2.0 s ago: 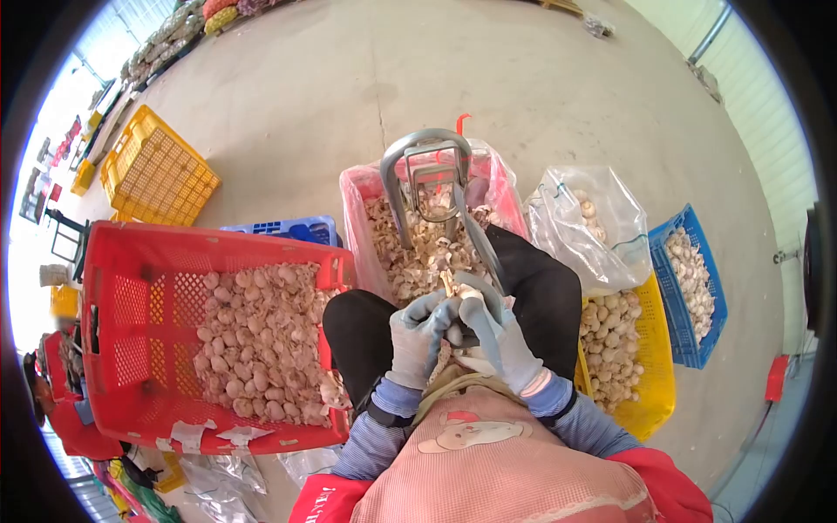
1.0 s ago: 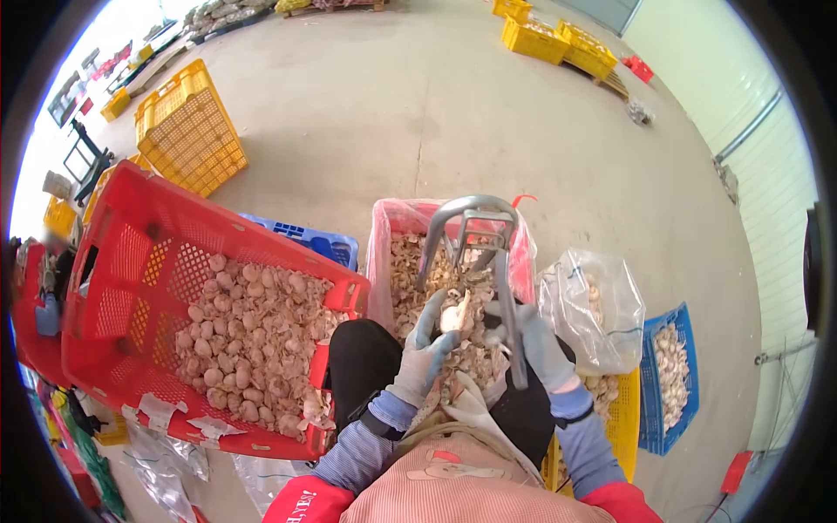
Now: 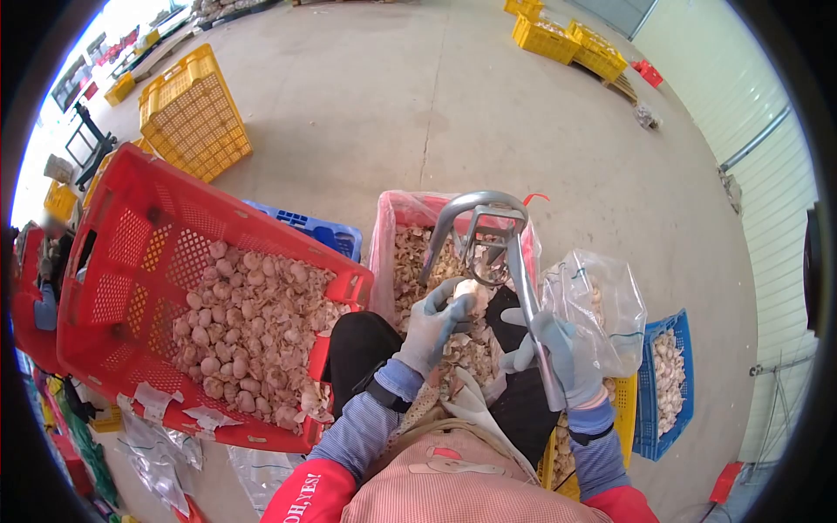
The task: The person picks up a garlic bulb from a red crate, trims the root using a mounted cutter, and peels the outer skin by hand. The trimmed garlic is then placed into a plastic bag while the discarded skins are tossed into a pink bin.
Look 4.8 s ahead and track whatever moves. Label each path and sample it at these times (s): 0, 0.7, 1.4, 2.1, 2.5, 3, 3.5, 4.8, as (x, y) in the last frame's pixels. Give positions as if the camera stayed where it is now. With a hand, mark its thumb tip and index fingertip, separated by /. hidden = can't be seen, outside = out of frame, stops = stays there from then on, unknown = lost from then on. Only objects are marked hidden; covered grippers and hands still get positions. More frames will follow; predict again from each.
metal cutter lever: (534, 323) (507, 306) (507, 306) (507, 306) (507, 306) (507, 306) (507, 306) (505, 297)
garlic bulb: (468, 294) (481, 365) (504, 382) hidden hidden hidden hidden hidden
garlic bulb: hidden hidden hidden hidden hidden hidden (469, 362) (461, 297)
left hand: (470, 298)/(465, 283) (459, 349)/(464, 349) (479, 396)/(481, 383) (236, 339)/(222, 328) (307, 343)/(297, 328) (265, 331)/(272, 329) (452, 341)/(468, 356) (479, 309)/(465, 284)
right hand: (546, 312)/(513, 320) (490, 381)/(477, 353) (513, 379)/(488, 381) (608, 326)/(601, 318) (561, 342)/(566, 325) (564, 342)/(568, 327) (472, 381)/(490, 349) (500, 321)/(515, 305)

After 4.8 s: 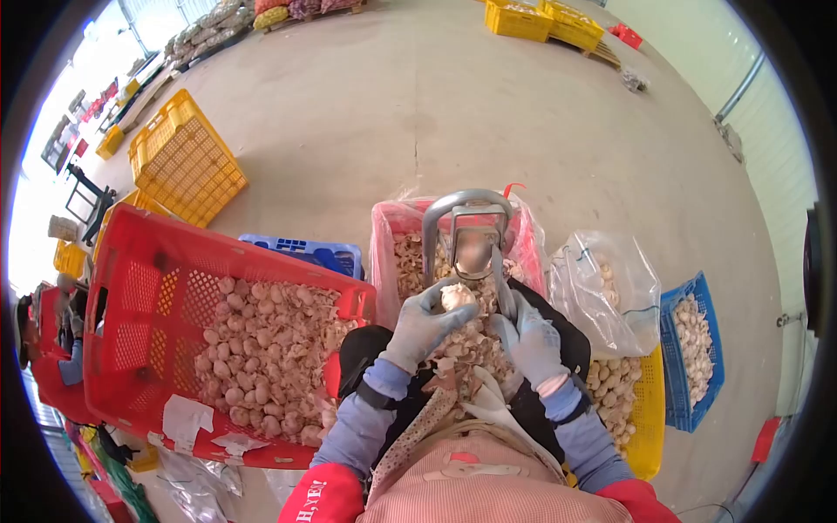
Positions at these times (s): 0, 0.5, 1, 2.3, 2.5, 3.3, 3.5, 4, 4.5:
metal cutter lever: (504, 293) (507, 302) (507, 302) (502, 298) (508, 297) (505, 310) stops
garlic bulb: (456, 299) (479, 352) (467, 354) (471, 291) (466, 305) hidden hidden hidden hidden
left hand: (474, 310)/(460, 286) (470, 346)/(471, 340) (462, 369)/(474, 355) (486, 300)/(463, 281) (473, 319)/(460, 290) (493, 343)/(496, 340) (476, 378)/(473, 367) (476, 379)/(476, 369) (491, 355)/(470, 346)
right hand: (501, 318)/(516, 299) (492, 357)/(476, 351) (498, 367)/(504, 346) (502, 329)/(514, 314) (510, 318)/(526, 284) (635, 312)/(613, 308) (559, 363)/(575, 344) (560, 352)/(566, 331) (559, 344)/(565, 326)

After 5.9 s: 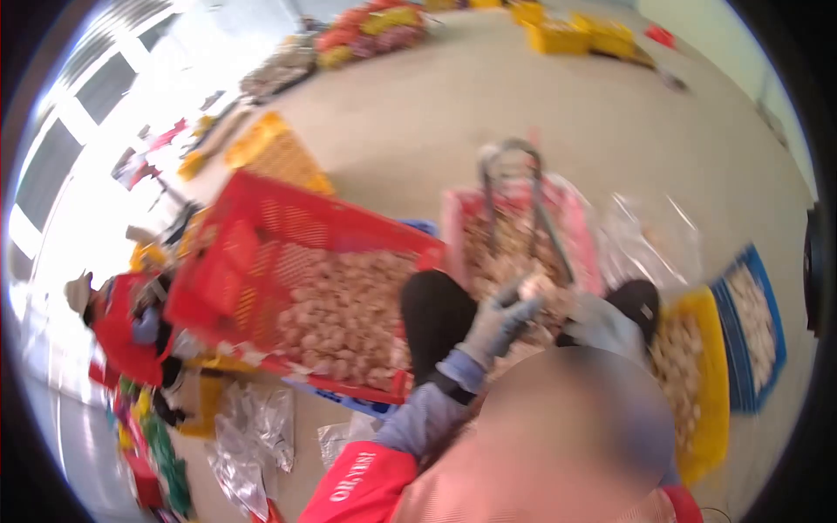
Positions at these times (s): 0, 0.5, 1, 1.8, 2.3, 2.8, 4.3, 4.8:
metal cutter lever: (552, 242) (552, 242) (545, 228) stops
garlic bulb: (538, 289) (550, 292) (519, 240) (521, 226) (536, 246) (529, 267) (544, 263) (562, 262)
left hand: (535, 299)/(534, 273) (536, 288)/(540, 284) (519, 247)/(508, 228) (518, 228)/(517, 224) (528, 253)/(527, 251) (525, 253)/(520, 252) (528, 255)/(534, 254) (510, 262)/(507, 257)
right hand: (588, 319)/(579, 303) (550, 298)/(548, 287) (543, 249)/(553, 242) (548, 253)/(554, 238) (540, 236)/(533, 240) (540, 245)/(521, 266) (543, 267)/(551, 246) (577, 254)/(558, 262)

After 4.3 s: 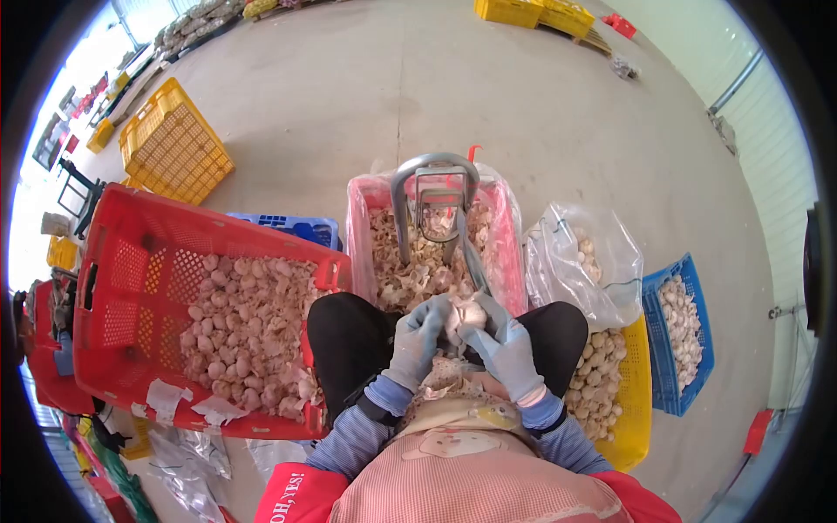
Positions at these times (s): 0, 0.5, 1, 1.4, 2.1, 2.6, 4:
garlic bulb: (466, 318) (488, 318) hidden hidden hidden hidden hidden
left hand: (447, 310)/(455, 300) (424, 308)/(421, 297) (212, 318)/(207, 309) (216, 327)/(205, 324) (269, 367)/(255, 358) (220, 362)/(206, 357) (459, 332)/(441, 288)
right hand: (465, 328)/(476, 295) (509, 315)/(483, 314) (618, 276)/(624, 259) (550, 304)/(555, 290) (543, 294)/(549, 284) (555, 300)/(558, 288) (495, 289)/(507, 272)

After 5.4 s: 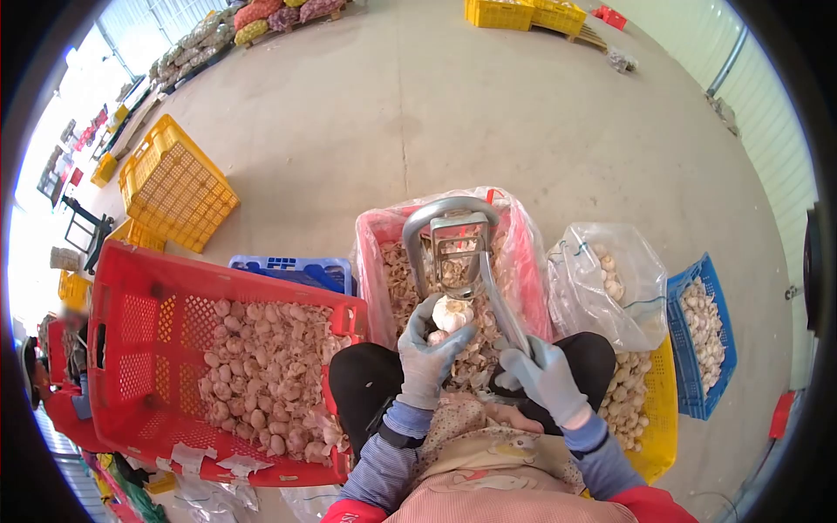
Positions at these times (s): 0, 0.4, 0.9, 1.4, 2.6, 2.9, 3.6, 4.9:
garlic bulb: (452, 312) (460, 308) (484, 345) (510, 414) (583, 417) hidden hidden hidden
garlic bulb: (437, 337) (445, 330) (467, 366) (471, 424) (457, 432) (482, 425) (485, 436) (471, 402)
left hand: (472, 328)/(443, 300) (476, 316)/(450, 300) (499, 361)/(477, 332) (483, 395)/(491, 392) (453, 404)/(470, 392) (459, 408)/(485, 400) (477, 428)/(478, 407) (480, 411)/(471, 378)
right hand: (505, 356)/(506, 355) (510, 366)/(520, 346) (497, 378)/(505, 345) (523, 421)/(497, 408) (588, 439)/(585, 399) (654, 422)/(666, 403) (475, 460)/(475, 428) (545, 380)/(538, 363)

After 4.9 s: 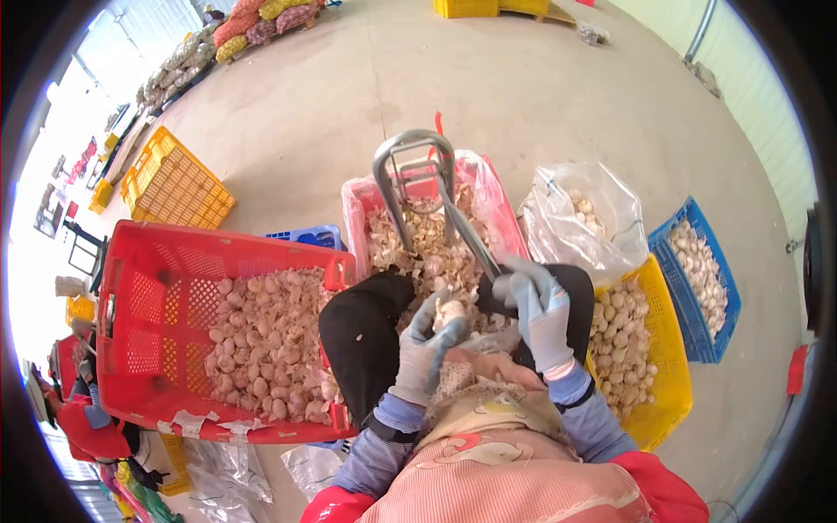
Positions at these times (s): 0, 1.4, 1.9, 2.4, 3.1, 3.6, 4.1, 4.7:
metal cutter lever: (471, 238) (471, 238) (471, 238) (470, 222) (467, 219) (466, 229) (472, 241) (472, 241)
garlic bulb: (450, 315) (471, 301) (490, 286) (455, 286) (430, 227) (428, 227) (450, 291) (473, 349)
left hand: (458, 321)/(448, 294) (466, 302)/(468, 293) (467, 302)/(468, 285) (465, 302)/(449, 260) (432, 227)/(414, 219) (433, 224)/(412, 221) (452, 300)/(448, 276) (451, 344)/(454, 338)
right hand: (518, 283)/(508, 268) (482, 309)/(470, 291) (493, 304)/(503, 273) (485, 253)/(481, 249) (477, 247)/(471, 252) (469, 260)/(473, 252) (468, 321)/(471, 281) (463, 375)/(477, 332)

